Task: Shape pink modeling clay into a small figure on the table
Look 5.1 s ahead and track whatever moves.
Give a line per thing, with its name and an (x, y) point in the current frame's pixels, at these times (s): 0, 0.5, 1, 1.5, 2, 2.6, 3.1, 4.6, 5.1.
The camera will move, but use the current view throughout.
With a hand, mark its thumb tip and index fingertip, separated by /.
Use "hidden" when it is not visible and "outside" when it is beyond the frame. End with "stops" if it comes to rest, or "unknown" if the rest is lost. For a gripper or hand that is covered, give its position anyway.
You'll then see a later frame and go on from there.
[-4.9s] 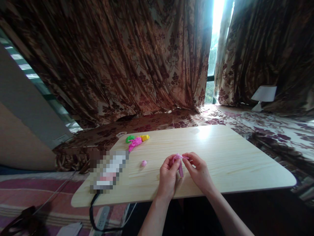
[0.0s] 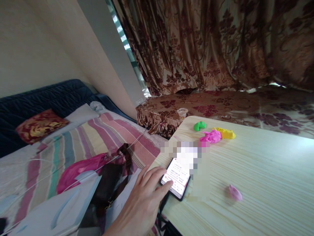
left hand: (162, 190)/(174, 185) (155, 200)/(175, 189) outside unknown

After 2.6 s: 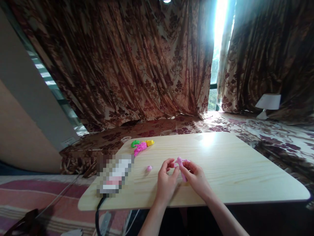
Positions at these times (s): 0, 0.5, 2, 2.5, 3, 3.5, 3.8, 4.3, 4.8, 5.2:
left hand: (178, 166)/(175, 160) (176, 165)/(176, 162) (175, 166)/(178, 166) (176, 167)/(177, 166) (173, 164)/(176, 165) (176, 166)/(174, 163) (175, 166)/(175, 166) (175, 166)/(176, 168) (176, 166)/(176, 164) (176, 166)/(177, 164)

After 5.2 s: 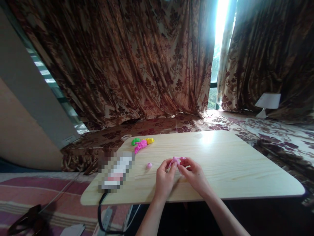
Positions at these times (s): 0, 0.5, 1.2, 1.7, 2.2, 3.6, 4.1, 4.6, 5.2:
light pink clay figure: (177, 163) (179, 166) (177, 166) (178, 167) (180, 167) (181, 169) (180, 167) stops

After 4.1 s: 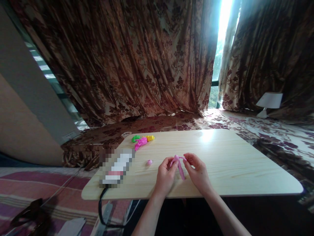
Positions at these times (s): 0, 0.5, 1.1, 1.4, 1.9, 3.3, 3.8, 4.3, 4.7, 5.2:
light pink clay figure: (180, 165) (180, 165) (178, 164) (178, 164) (179, 164) (178, 164) (178, 164) (179, 165) (176, 172) (176, 172)
right hand: (185, 160)/(184, 158) (183, 162)/(181, 161) (182, 163)/(179, 159) (184, 162)/(183, 155) (184, 161)/(183, 156) (185, 161)/(185, 161) (185, 160)/(185, 163) (184, 160)/(182, 163) (182, 162)/(179, 165) (181, 163)/(179, 166)

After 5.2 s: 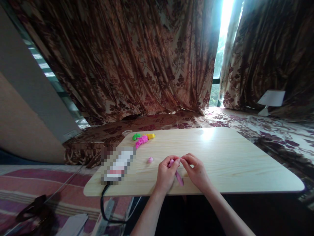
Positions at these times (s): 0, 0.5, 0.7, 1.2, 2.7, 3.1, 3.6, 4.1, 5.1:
light pink clay figure: (177, 169) (177, 169) (178, 172) (180, 173) (181, 168) (180, 168) (181, 168) (181, 167) (179, 155)
left hand: (179, 160)/(180, 159) (175, 156)/(175, 156) (175, 157)/(175, 159) (180, 159)/(181, 160) (179, 160)/(181, 160) (178, 160)/(179, 161) (178, 159)/(180, 159) (178, 160)/(180, 159) (178, 157)/(177, 150)
right hand: (182, 160)/(180, 164) (180, 164)/(178, 161) (179, 167)/(176, 167) (183, 159)/(181, 162) (182, 160)/(181, 162) (181, 162)/(181, 164) (182, 160)/(181, 164) stops

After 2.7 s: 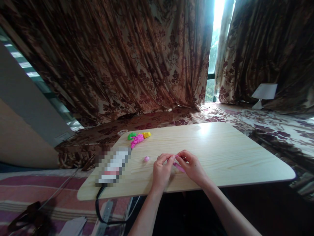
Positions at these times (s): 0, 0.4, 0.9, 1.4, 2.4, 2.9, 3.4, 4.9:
light pink clay figure: (177, 165) (176, 165) (177, 165) (177, 165) (174, 153) (176, 156) (177, 157) (177, 158)
left hand: (174, 158)/(176, 157) (173, 157)/(174, 158) (173, 157)/(176, 156) (174, 158)/(176, 157) (173, 155)/(172, 147) (178, 157)/(179, 153) (179, 158)/(179, 154) (178, 157)/(180, 158)
right hand: (178, 157)/(176, 160) (176, 159)/(176, 162) (177, 157)/(177, 161) (178, 157)/(177, 155) (178, 156)/(174, 157) (183, 154)/(181, 149) (184, 153)/(183, 148) (183, 155)/(181, 149)

